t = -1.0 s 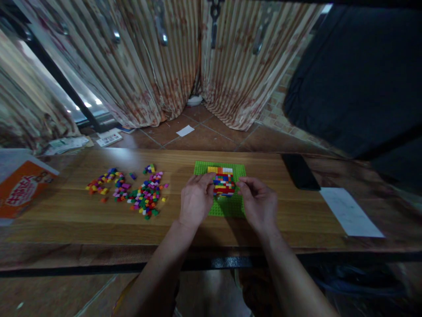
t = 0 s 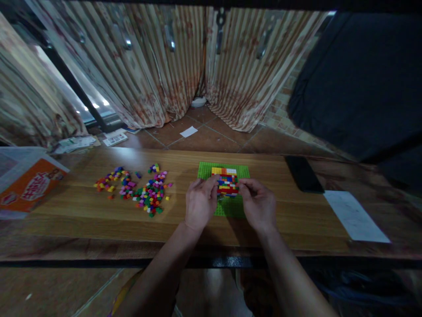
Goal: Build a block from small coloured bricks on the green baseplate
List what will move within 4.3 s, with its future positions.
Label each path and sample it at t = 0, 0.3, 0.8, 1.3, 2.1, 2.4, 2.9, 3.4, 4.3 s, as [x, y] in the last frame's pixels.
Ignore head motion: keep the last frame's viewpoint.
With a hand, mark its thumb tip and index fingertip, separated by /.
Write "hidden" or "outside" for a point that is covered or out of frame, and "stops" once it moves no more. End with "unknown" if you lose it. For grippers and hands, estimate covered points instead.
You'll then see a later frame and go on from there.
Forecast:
small orange brick: hidden hidden hidden hidden hidden hidden [203, 187] [216, 184] hidden
left hand: [215, 187]/[220, 176] [193, 176]/[197, 170] [154, 193]/[161, 191] [153, 199]/[160, 198] [159, 193]/[164, 191] [158, 189]/[162, 190] [200, 190]/[206, 190] [217, 189]/[218, 188] [207, 188]/[212, 185]
right hand: [241, 184]/[236, 182] [240, 184]/[237, 183] [235, 186]/[232, 184] [234, 185]/[232, 184] [233, 185]/[231, 185] [234, 185]/[231, 184] [234, 185]/[230, 184] [221, 191]/[212, 188] [223, 183]/[218, 180]

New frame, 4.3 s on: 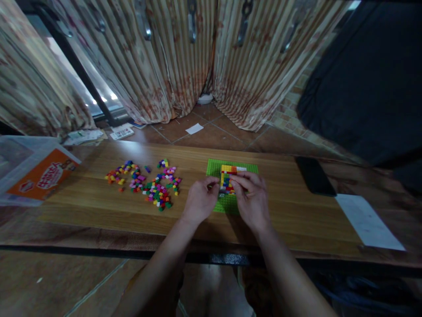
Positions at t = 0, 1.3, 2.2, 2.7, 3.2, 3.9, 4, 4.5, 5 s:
left hand: [217, 185]/[222, 182] [218, 193]/[224, 185] [177, 188]/[177, 189] [174, 192]/[178, 191] [177, 189]/[180, 190] [218, 189]/[221, 189] [221, 188]/[223, 188] [227, 184]/[229, 188] [226, 185]/[228, 190]
right hand: [234, 181]/[228, 178] [231, 186]/[223, 183] [235, 185]/[227, 178] [245, 181]/[238, 176] [251, 179]/[242, 176] [247, 180]/[239, 177] [248, 180]/[240, 178] [252, 181]/[243, 179] [246, 184]/[239, 181]

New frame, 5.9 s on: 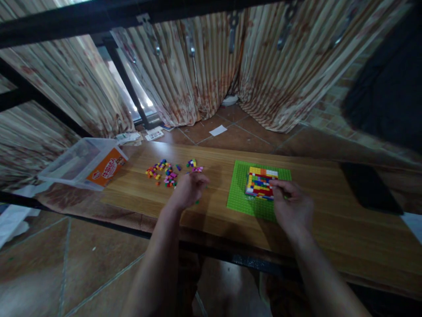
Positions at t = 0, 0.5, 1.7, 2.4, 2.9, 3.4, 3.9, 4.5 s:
left hand: [206, 185]/[212, 186] [190, 191]/[196, 191] [243, 185]/[250, 186] [251, 187]/[257, 180] [248, 185]/[256, 176] [250, 183]/[252, 175] [245, 180]/[247, 175] [187, 192]/[190, 192]
right hand: [275, 186]/[268, 184] [274, 185]/[266, 183] [274, 184]/[265, 182] [274, 184]/[264, 182] [275, 185]/[264, 182] [274, 185]/[264, 183] [274, 184]/[265, 182] [274, 182]/[276, 175]

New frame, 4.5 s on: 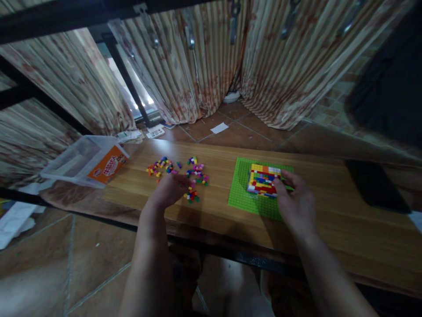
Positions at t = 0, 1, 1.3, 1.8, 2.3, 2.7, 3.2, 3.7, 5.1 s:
small red brick: hidden hidden [231, 185] [244, 185] [245, 184] [244, 185] [244, 186] [244, 186] hidden
left hand: [188, 189]/[191, 189] [200, 182]/[203, 183] [230, 187]/[233, 188] [242, 186]/[248, 189] [248, 190]/[245, 183] [247, 189]/[241, 181] [242, 181]/[235, 176] [191, 162]/[187, 163] [246, 191]/[253, 190]
right hand: [276, 179]/[279, 172] [270, 179]/[269, 174] [266, 181]/[264, 174] [263, 182]/[261, 175] [263, 182]/[261, 175] [263, 182]/[261, 175] [267, 182]/[265, 175] [209, 202]/[202, 196] [257, 187]/[249, 187]

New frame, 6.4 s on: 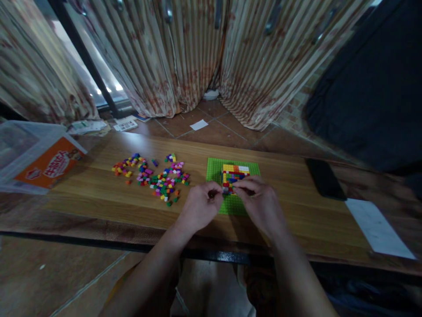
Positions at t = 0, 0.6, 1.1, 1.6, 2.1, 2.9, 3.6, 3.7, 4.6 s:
left hand: [221, 197]/[226, 198] [228, 201]/[237, 192] [230, 204]/[238, 192] [222, 199]/[229, 194] [173, 187]/[178, 187] [205, 185]/[211, 185] [228, 190]/[231, 185] [227, 189]/[231, 183] [228, 190]/[231, 194]
right hand: [236, 187]/[231, 188] [236, 186]/[232, 192] [238, 195]/[231, 187] [239, 201]/[231, 187] [236, 195]/[231, 186] [255, 185]/[249, 183] [257, 185]/[251, 182] [257, 185]/[251, 182] [252, 185]/[248, 182]

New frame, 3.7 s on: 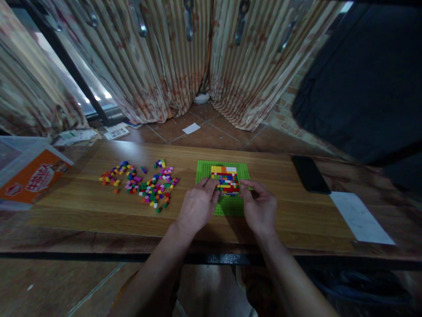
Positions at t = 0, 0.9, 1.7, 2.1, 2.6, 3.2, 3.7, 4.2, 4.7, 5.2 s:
left hand: [216, 192]/[219, 186] [216, 193]/[220, 196] [218, 191]/[219, 195] [218, 191]/[219, 196] [218, 191]/[220, 187] [226, 191]/[225, 175] [227, 190]/[227, 179] [226, 191]/[227, 179] [213, 193]/[223, 180] [158, 193]/[167, 191]
right hand: [243, 185]/[239, 183] [240, 186]/[236, 183] [236, 185]/[237, 184] [237, 186]/[237, 184] [239, 188]/[239, 185] [238, 193]/[235, 190] [237, 195]/[233, 191] [237, 190]/[234, 192] [240, 190]/[238, 191] unknown

